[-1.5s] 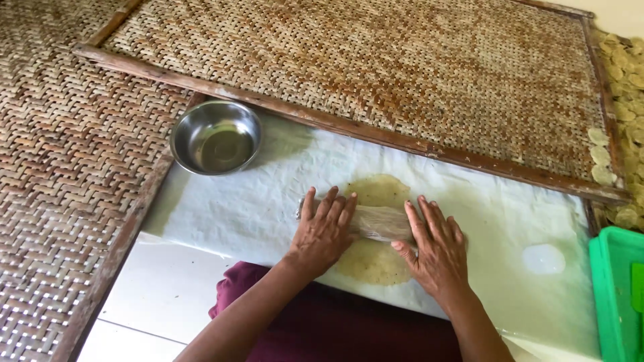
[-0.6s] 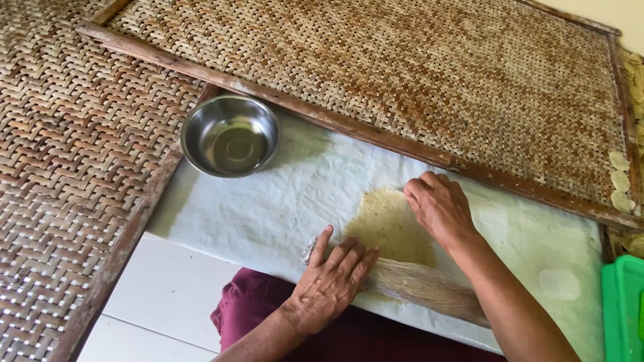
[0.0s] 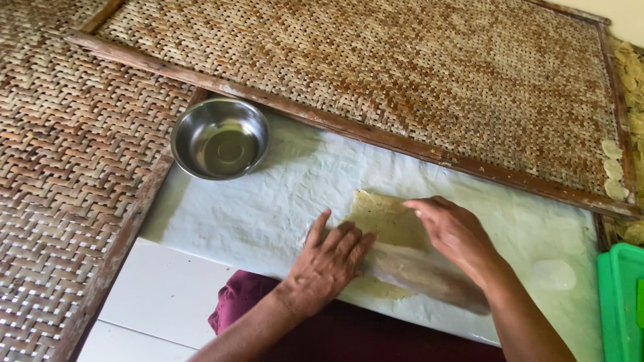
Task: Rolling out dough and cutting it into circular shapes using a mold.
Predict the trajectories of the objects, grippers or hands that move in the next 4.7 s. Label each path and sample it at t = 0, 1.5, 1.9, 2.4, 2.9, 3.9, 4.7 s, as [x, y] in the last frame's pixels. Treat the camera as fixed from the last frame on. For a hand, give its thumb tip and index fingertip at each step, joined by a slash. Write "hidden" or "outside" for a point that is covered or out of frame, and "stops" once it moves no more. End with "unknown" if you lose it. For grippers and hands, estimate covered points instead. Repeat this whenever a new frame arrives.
wooden rolling pin: [397, 266] [389, 222] [389, 258] [383, 229] [380, 217] [387, 208] [383, 207]
left hand: [360, 273]/[372, 229] [361, 228]/[359, 186] [340, 248]/[364, 211] [364, 199]/[362, 158] [363, 185]/[360, 145] [372, 196]/[365, 150] [355, 204]/[346, 166]
right hand: [425, 228]/[406, 211] [411, 231]/[425, 190] [416, 288]/[424, 247] [409, 221]/[415, 190] [407, 209]/[412, 182] [412, 205]/[420, 174] [406, 224]/[417, 184]

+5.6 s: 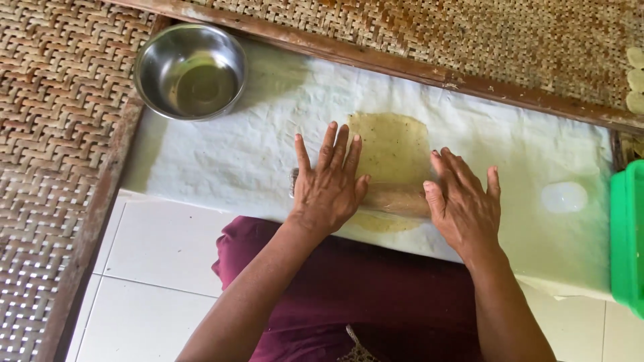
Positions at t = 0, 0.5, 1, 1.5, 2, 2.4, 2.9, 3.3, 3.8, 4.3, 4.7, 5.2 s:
wooden rolling pin: [390, 198] [389, 222] [396, 167] [390, 210] [400, 179] [414, 138] [397, 181] [396, 191] [389, 230] [398, 189] [393, 216] [385, 259]
left hand: [365, 177]/[356, 137] [360, 225]/[354, 179] [379, 110]/[379, 63] [371, 221]/[357, 180] [378, 194]/[378, 140] [401, 87]/[402, 35] [366, 202]/[358, 147] [377, 150]/[369, 103] [360, 210]/[351, 166] [370, 152]/[371, 106] [372, 187]/[369, 142] [350, 268]/[367, 216]
right hand: [428, 182]/[435, 154] [418, 241]/[449, 195] [434, 116]/[443, 87] [416, 227]/[435, 184] [418, 201]/[433, 161] [447, 102]/[449, 69] [430, 223]/[445, 168] [427, 149]/[431, 125] [419, 220]/[435, 182] [437, 154]/[448, 128] [422, 200]/[433, 165] [426, 274]/[420, 229]

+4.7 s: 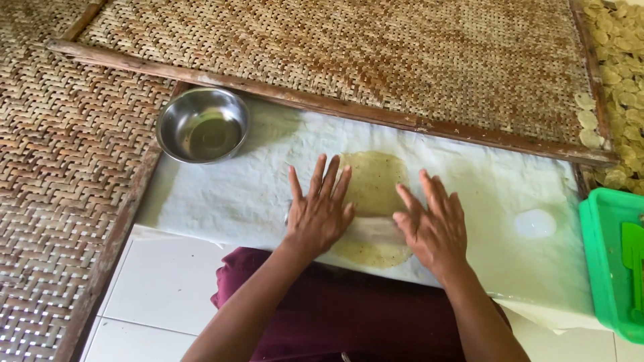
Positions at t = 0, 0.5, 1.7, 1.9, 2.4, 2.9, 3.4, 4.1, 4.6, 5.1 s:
wooden rolling pin: [372, 228] [369, 267] [247, 179] stops
small translucent plastic cup mold: [534, 223] [534, 223] [493, 219] [452, 194] [358, 162] [355, 164] [357, 165] [363, 169] [361, 167] [359, 162]
left hand: [353, 205]/[347, 167] [339, 281]/[350, 230] [275, 200]/[293, 169] [307, 172]/[328, 143] [308, 155]/[317, 123] [318, 152]/[326, 123] [319, 154]/[330, 126] [322, 157]/[332, 131] stops
right hand: [397, 214]/[403, 184] [410, 283]/[398, 240] [487, 225]/[487, 199] [447, 204]/[447, 177] [366, 180]/[353, 155] [363, 181]/[349, 155] [369, 177]/[351, 156] [372, 179]/[357, 159] [370, 177]/[358, 156] [360, 179]/[359, 153]

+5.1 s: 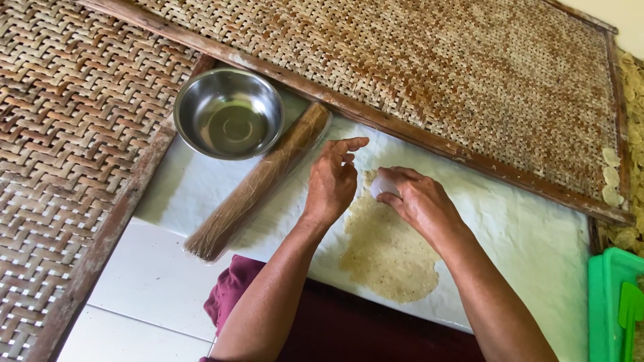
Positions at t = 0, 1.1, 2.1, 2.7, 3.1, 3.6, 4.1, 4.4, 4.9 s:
small translucent plastic cup mold: [384, 186] [437, 189] [413, 197] [414, 202] [413, 201] [414, 200] [417, 200] [402, 216] [375, 216]
left hand: [346, 169]/[364, 141] [330, 185]/[338, 185] [324, 183]/[332, 180] [325, 184]/[337, 180] [328, 183]/[338, 179] [328, 181]/[341, 175] [323, 180]/[337, 172] [319, 176]/[333, 166] [325, 179]/[337, 171]
right hand: [377, 202]/[380, 172] [434, 203]/[431, 170] [409, 208]/[403, 183] [410, 211]/[407, 184] [407, 208]/[407, 181] [419, 215]/[402, 193] [419, 215]/[407, 188] [404, 232]/[395, 201] [378, 232]/[366, 202]

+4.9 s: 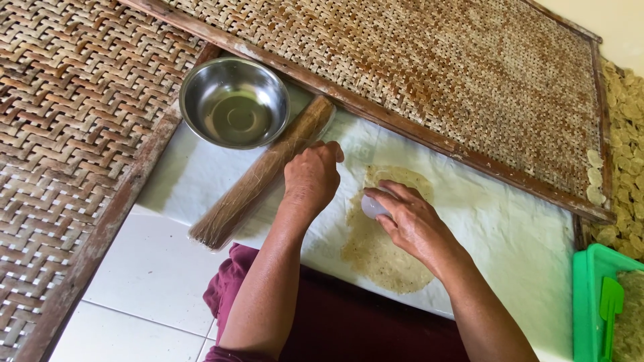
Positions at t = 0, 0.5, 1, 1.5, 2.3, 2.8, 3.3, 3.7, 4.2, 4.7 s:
small translucent plastic cup mold: [375, 204] [378, 203] [376, 203] [376, 201] [427, 186] [410, 213] [403, 210] [402, 211] [401, 213] [423, 208]
right hand: [378, 220]/[367, 190] [379, 217]/[366, 186] [380, 218]/[367, 190] [374, 218]/[368, 187] [420, 205]/[420, 171] [410, 228]/[404, 197] [402, 224]/[395, 194] [402, 227]/[394, 200] [399, 225]/[394, 196] [421, 220]/[419, 190]

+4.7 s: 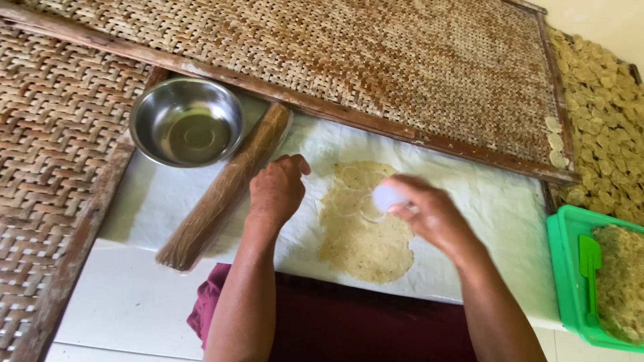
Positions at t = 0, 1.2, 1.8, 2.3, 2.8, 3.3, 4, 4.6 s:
small translucent plastic cup mold: [390, 197] [394, 199] [394, 203] [436, 197] [351, 227] [332, 228] [336, 224] [389, 211]
left hand: [291, 177]/[304, 171] [280, 172]/[294, 166] [284, 174]/[297, 169] [274, 182]/[295, 176] [317, 295]/[329, 273] [302, 284]/[323, 259] [286, 225]/[304, 196] [279, 225]/[302, 198]
right hand: [390, 209]/[384, 179] [396, 210]/[386, 184] [398, 212]/[385, 186] [436, 212]/[437, 176] [355, 243]/[344, 212] [338, 242]/[323, 212] [340, 239]/[327, 210] [388, 226]/[384, 191]

